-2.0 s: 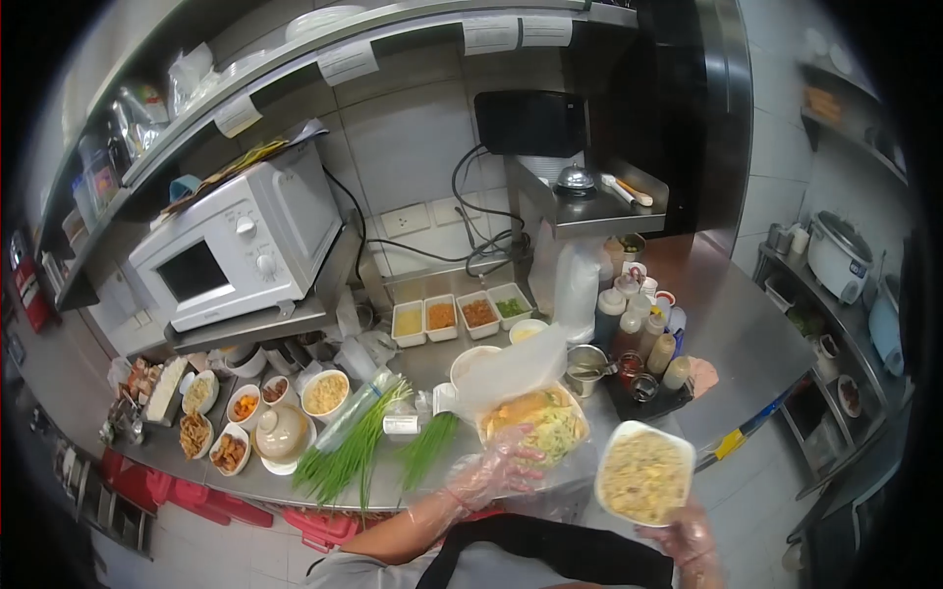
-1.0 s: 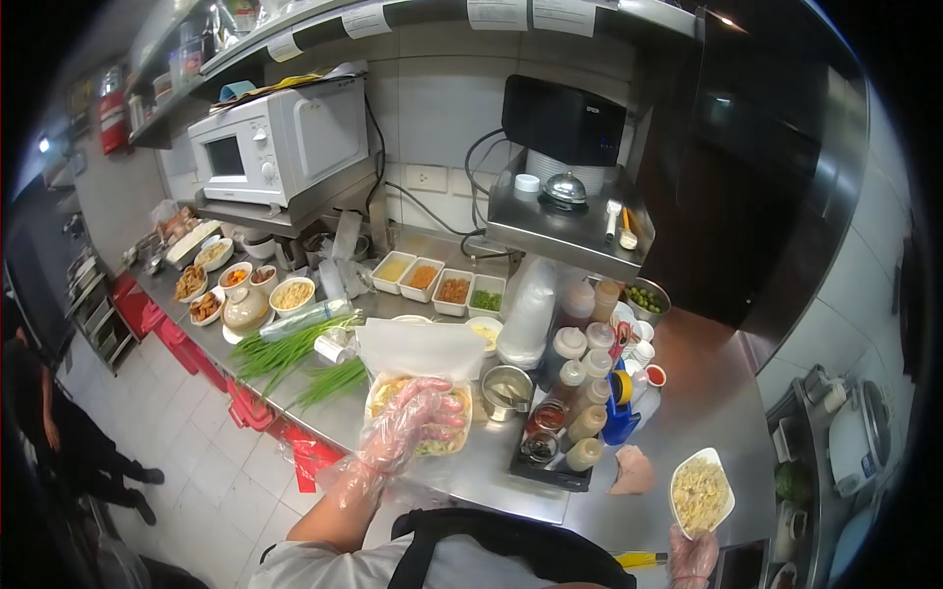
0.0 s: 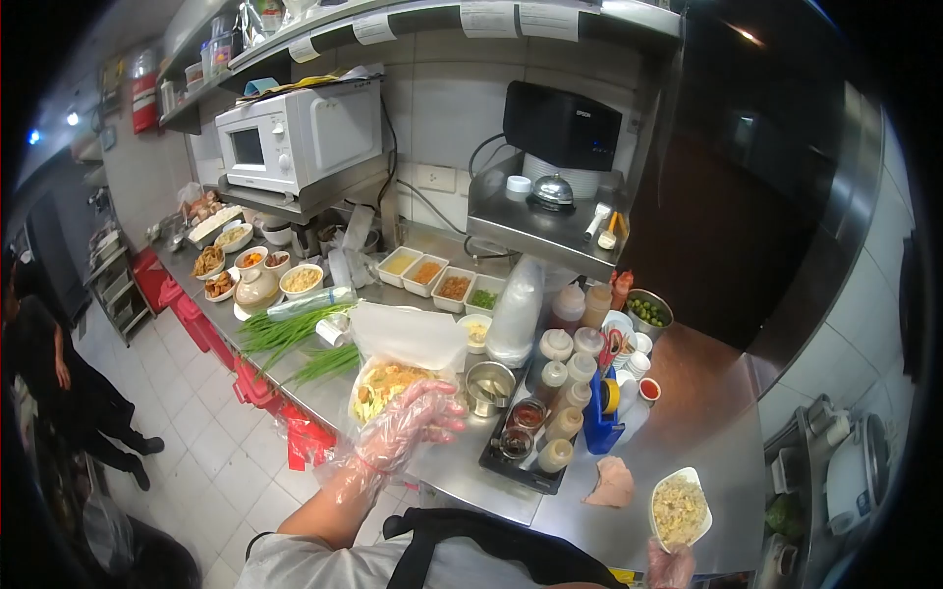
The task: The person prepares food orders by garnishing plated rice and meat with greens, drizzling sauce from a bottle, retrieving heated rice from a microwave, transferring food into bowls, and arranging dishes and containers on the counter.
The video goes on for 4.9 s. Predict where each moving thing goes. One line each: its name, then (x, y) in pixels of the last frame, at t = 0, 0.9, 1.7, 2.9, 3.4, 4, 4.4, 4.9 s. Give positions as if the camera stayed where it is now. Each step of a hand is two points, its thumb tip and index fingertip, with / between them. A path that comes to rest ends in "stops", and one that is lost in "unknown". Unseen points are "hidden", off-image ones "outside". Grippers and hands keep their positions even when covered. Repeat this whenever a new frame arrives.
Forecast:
white dish of fried rice: (679, 509) (693, 504) (686, 443) stops
lidded clay pot on white plate: (256, 292) (256, 292) (256, 292) (244, 308) (220, 311) (192, 312) hidden hidden
square white dish of fried meat pieces: (218, 286) (218, 286) (218, 286) (218, 286) (218, 286) (218, 286) (220, 289) (217, 340)
left hand: (438, 398)/(450, 390) (384, 382)/(399, 371) (228, 372)/(238, 372) (229, 324)/(228, 325) (206, 318)/(213, 319) (182, 320)/(185, 322) unknown
right hand: (679, 533)/(677, 524) (686, 521)/(690, 510) (627, 481)/(623, 479) (356, 387)/(358, 371) (252, 278)/(253, 270) (231, 284)/(234, 291) (228, 300)/(232, 304) (232, 365)/(238, 367)

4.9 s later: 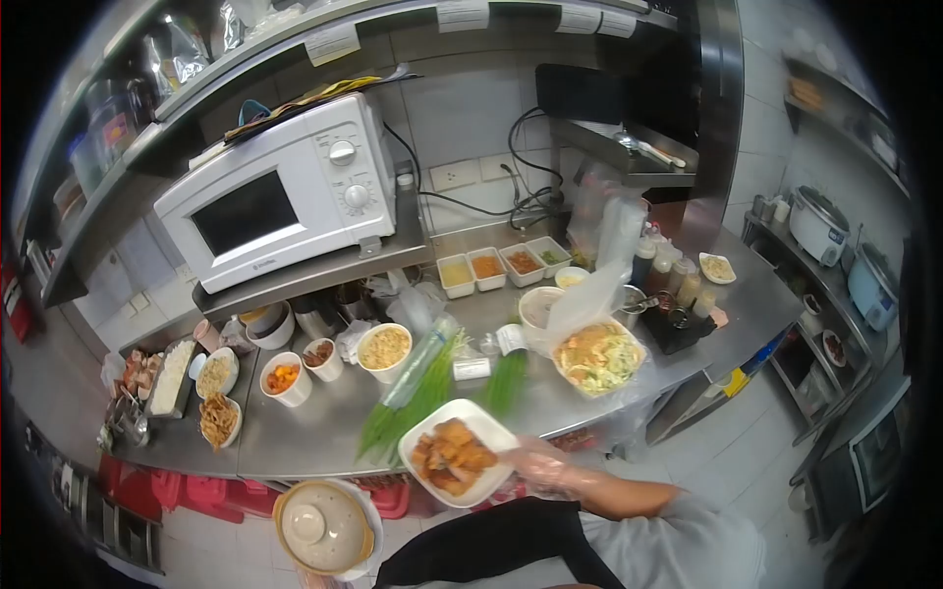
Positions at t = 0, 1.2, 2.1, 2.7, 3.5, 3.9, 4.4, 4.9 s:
lidded clay pot on white plate: hidden (756, 370) (755, 319) (758, 317) (756, 313) (745, 308) (738, 295) (734, 287)
square white dish of fried meat pieces: (457, 454) (808, 414) (774, 299) (761, 288) stops
right hand: (501, 457)/(491, 457) (803, 427)/(799, 429) (781, 313)/(775, 310) (766, 301)/(762, 303) (768, 293)/(756, 298) (760, 284)/(748, 288) (764, 282)/(751, 288) (765, 288)/(755, 294)

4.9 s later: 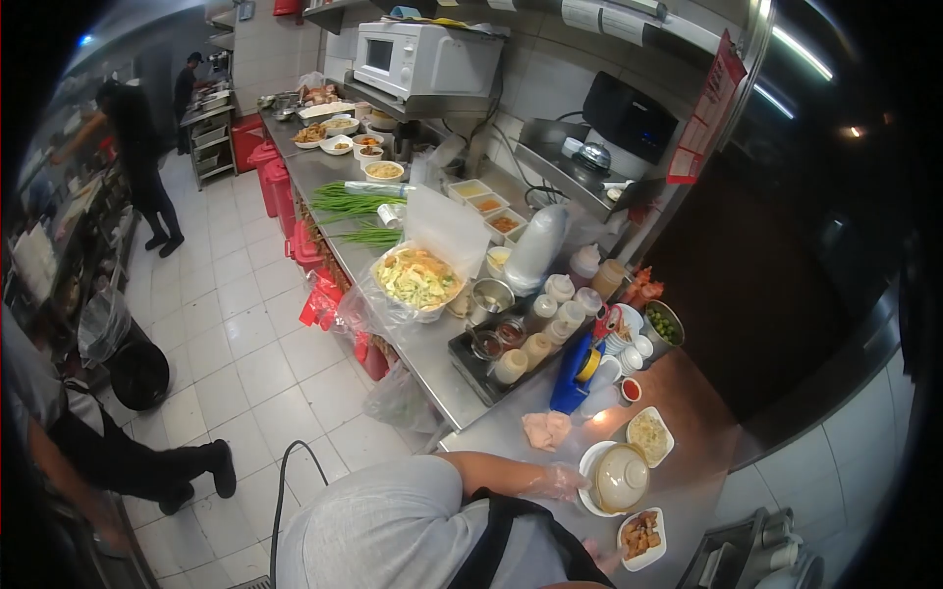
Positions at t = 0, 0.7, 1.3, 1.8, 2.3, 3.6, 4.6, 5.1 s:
square white dish of fried meat pieces: (641, 539) (612, 577) (386, 412) (308, 221) (309, 173) (325, 166) stops
white dish of fried strips: (311, 134) (311, 134) (311, 134) (311, 134) (311, 134) (296, 118) (317, 357) (460, 562)
left hand: (590, 485)/(583, 493) (470, 486)/(472, 491) (289, 347)/(315, 348) (286, 222)/(296, 221) (296, 178)/(303, 178) (298, 116)/(303, 118) (325, 320)/(349, 344) (499, 509)/(512, 518)
right hand: (634, 532)/(625, 524) (596, 578)/(586, 577) (370, 435)/(386, 427) (317, 229)/(324, 237) (326, 182)/(333, 186) (312, 165)/(319, 172) (268, 376)/(307, 388) (413, 582)/(448, 585)

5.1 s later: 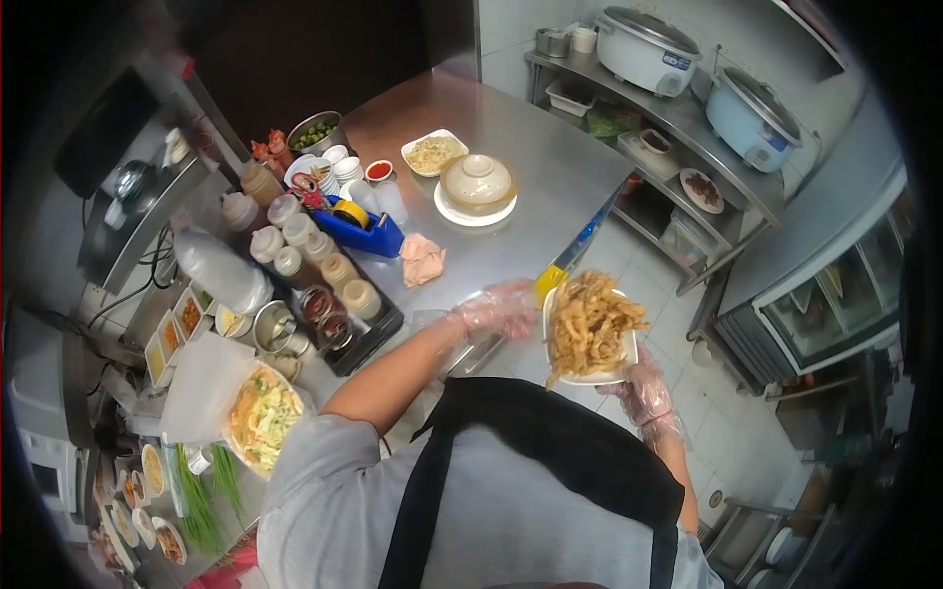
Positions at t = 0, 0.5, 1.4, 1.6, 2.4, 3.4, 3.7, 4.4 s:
white dish of fried rice: (435, 152) (435, 152) (435, 152) (410, 137) stops
lidded clay pot on white plate: (476, 188) (476, 188) (464, 153) (463, 151) (464, 148) (459, 135) stops
white dish of fried strips: (592, 330) (575, 182) (485, 114) (473, 108) (447, 106) stops
squeeze bottle of tan sauce: (361, 299) (361, 299) (361, 299) (361, 299) (361, 299) (361, 299) (361, 299) (325, 237)
left hand: (531, 299)/(533, 287) (480, 225)/(458, 226) (437, 171)/(424, 173) (409, 154)/(401, 156) (454, 159)/(457, 168) (443, 259)/(438, 279) (392, 277)/(354, 304) (325, 235)/(276, 222)
right hand: (625, 370)/(617, 338) (602, 193)/(590, 184) (506, 116)/(498, 115) (494, 109)/(486, 106) (496, 137)/(490, 147) (357, 160)/(357, 163) (421, 181)/(419, 180) (340, 279)/(308, 209)

